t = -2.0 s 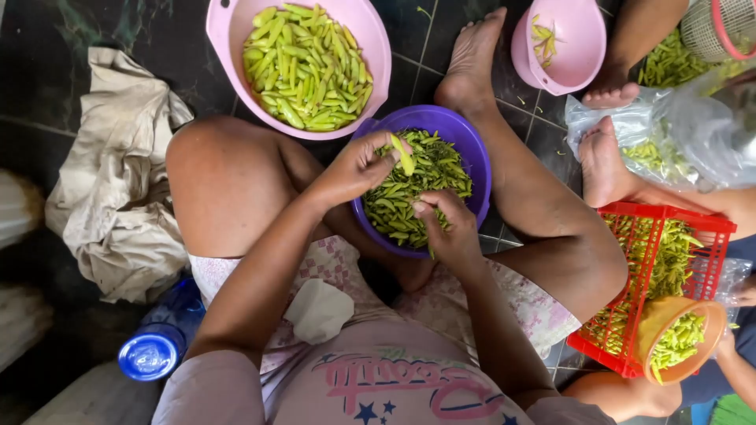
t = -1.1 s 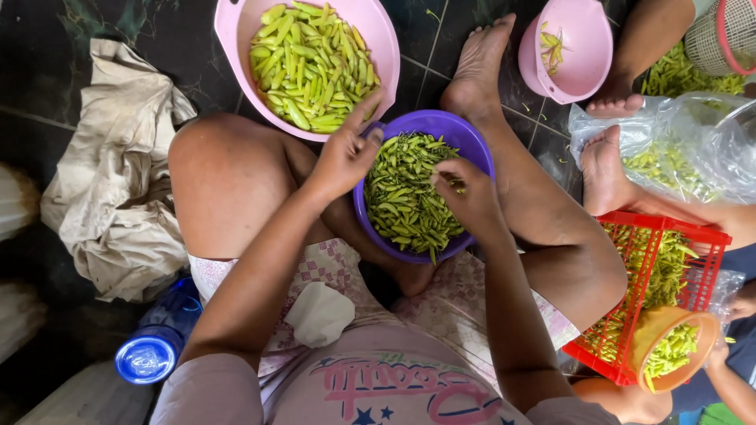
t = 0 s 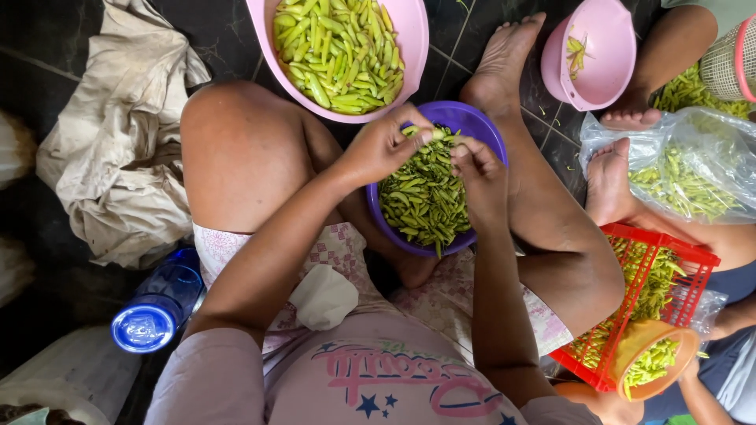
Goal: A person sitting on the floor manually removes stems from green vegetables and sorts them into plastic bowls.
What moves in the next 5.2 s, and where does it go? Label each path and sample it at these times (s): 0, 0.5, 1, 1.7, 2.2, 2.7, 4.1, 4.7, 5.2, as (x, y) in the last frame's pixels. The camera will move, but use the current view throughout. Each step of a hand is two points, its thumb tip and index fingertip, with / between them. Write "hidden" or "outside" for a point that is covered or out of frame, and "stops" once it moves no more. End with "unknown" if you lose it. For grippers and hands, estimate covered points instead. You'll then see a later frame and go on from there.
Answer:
light green chili pepper: hidden hidden (452, 161) (435, 164) (427, 157) hidden hidden hidden hidden
light green chili pepper: hidden hidden hidden hidden hidden hidden (426, 136) (417, 114) hidden
left hand: (428, 135)/(430, 124) (371, 101)/(361, 47) (423, 151)/(439, 113) (426, 169)/(433, 163) (426, 163)/(431, 157) (420, 173)/(439, 133) (423, 143)/(427, 136) (411, 118)/(428, 115) (377, 92)/(369, 39)
right hand: (459, 149)/(455, 141) (420, 186)/(416, 157) (467, 162)/(469, 148) (447, 166)/(443, 162) (469, 174)/(481, 154) (446, 164)/(448, 144) (428, 152)/(424, 158) (453, 155)/(456, 140) (434, 167)/(439, 151)

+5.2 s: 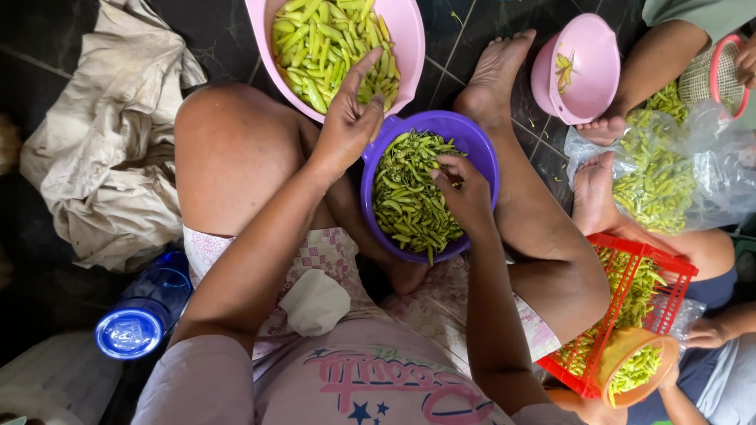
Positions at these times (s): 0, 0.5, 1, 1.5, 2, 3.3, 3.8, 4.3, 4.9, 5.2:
light green chili pepper: hidden (434, 169) (435, 172) (408, 122) hidden hidden hidden hidden hidden hidden
light green chili pepper: hidden hidden hidden hidden hidden (449, 177) (431, 156) hidden hidden hidden
left hand: (382, 103)/(376, 51) (436, 160)/(443, 154) (436, 166)/(440, 164) (408, 118)/(416, 111) (388, 94)/(385, 44) (436, 169)/(447, 177) (426, 148)/(436, 156) (452, 173)/(468, 151) (394, 115)/(397, 61) (401, 124)/(411, 80)
right hand: (435, 177)/(440, 161) (438, 179)/(432, 170) (445, 177)/(437, 182) (483, 181)/(490, 163) (427, 163)/(426, 161) (477, 191)/(460, 187) (483, 194)/(474, 187) (451, 168)/(451, 144) (473, 126)/(470, 115) (440, 160)/(452, 143)

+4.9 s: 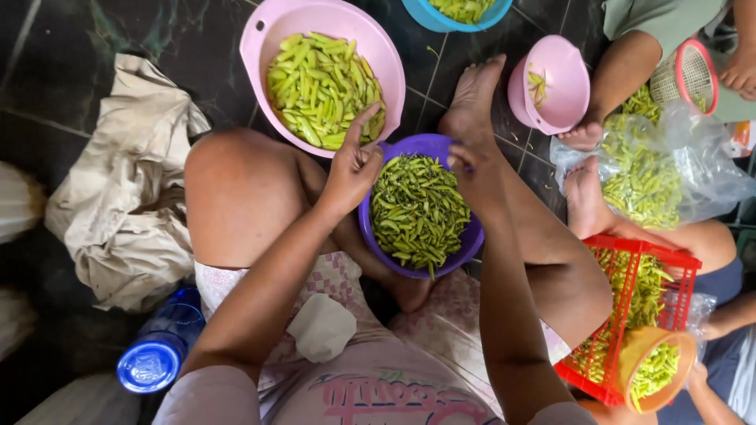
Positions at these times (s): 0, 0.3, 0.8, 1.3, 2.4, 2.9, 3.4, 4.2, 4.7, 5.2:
light green chili pepper: hidden hidden hidden (461, 187) (414, 203) (418, 196) (367, 122) hidden hidden hidden
left hand: (378, 152)/(375, 106) (385, 159)/(390, 121) (386, 163)/(400, 142) (386, 169)/(403, 158) (417, 213)/(415, 215) (431, 207)/(432, 210) (380, 132)/(385, 128) (412, 173)/(422, 165) (394, 196)/(404, 197) (394, 192)/(405, 193)
right hand: (453, 155)/(450, 145) (431, 188)/(440, 170) (448, 203)/(449, 176) (468, 202)/(467, 182) (430, 221)/(421, 226) (427, 221)/(419, 221) (444, 181)/(436, 173) (463, 179)/(458, 171) (430, 175)/(428, 168) (443, 193)/(442, 196)

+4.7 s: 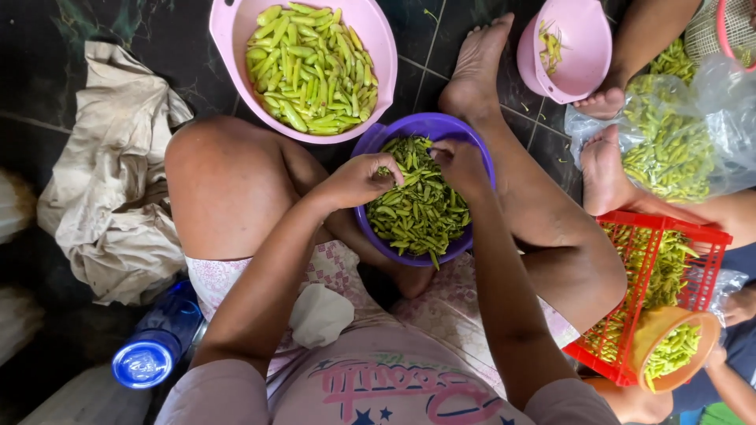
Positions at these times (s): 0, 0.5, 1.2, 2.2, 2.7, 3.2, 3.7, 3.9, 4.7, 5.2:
light green chili pepper: hidden hidden hidden hidden hidden (444, 195) (428, 205) (423, 199) (408, 202) (347, 105)
left hand: (391, 179)/(402, 180) (391, 175)/(404, 175) (417, 183)/(417, 172) (409, 186)/(426, 171) (419, 187)/(423, 178) (413, 201)/(431, 196) (413, 200)/(433, 190) (415, 198)/(435, 204) (408, 179)/(411, 188) (328, 99)/(338, 82)
right hand: (434, 153)/(432, 145) (448, 172)/(449, 174) (435, 178)/(430, 171) (457, 179)/(452, 174) (452, 202)/(452, 186) (472, 203)/(468, 188) (459, 209)/(449, 197) (446, 201)/(440, 191) (435, 196)/(428, 196) (403, 203)/(394, 192)

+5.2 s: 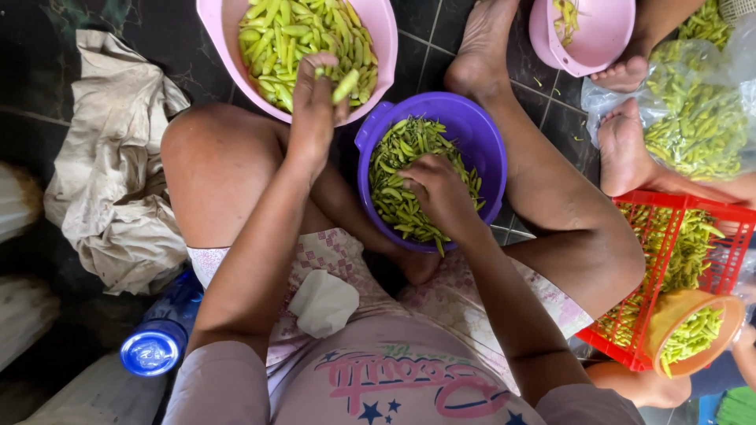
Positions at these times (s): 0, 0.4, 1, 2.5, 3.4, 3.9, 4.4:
light green chili pepper: hidden hidden hidden hidden (415, 160) (418, 161) (396, 151)
left hand: (327, 80)/(336, 61) (267, 53)/(240, 18) (375, 109)/(380, 71) (433, 153)/(452, 147) (420, 149)/(435, 155) (413, 144)/(432, 158) (377, 122)/(398, 135)
right hand: (410, 186)/(400, 175) (404, 193)/(412, 182) (435, 169)/(427, 158) (426, 161)/(416, 147) (414, 174)/(406, 167) (429, 169)/(421, 165) (456, 158)/(452, 149)

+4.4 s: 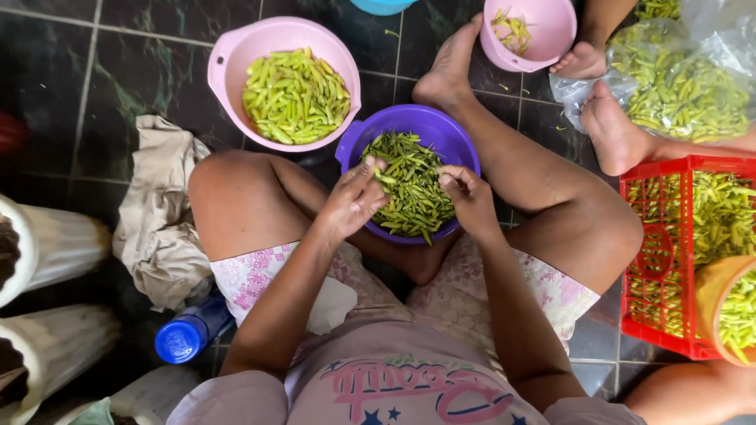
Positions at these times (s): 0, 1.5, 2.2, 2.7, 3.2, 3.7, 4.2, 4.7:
light green chili pepper: hidden (421, 154) (401, 179) hidden hidden hidden hidden hidden
light green chili pepper: hidden hidden hidden hidden hidden (407, 155) (347, 122) (345, 122)
left hand: (365, 158)/(382, 164) (357, 147)/(365, 120) (388, 165)/(402, 168) (316, 116)/(324, 99) (341, 116)/(316, 89) (400, 160)/(410, 153) (340, 127)/(356, 117) (338, 126)/(354, 117)
right hand: (444, 178)/(441, 172) (425, 171)/(423, 163) (413, 185)/(403, 190) (420, 158)/(407, 149) (419, 152)/(424, 145) (416, 171)/(413, 173) (410, 163)/(401, 154) (397, 155)/(415, 156)

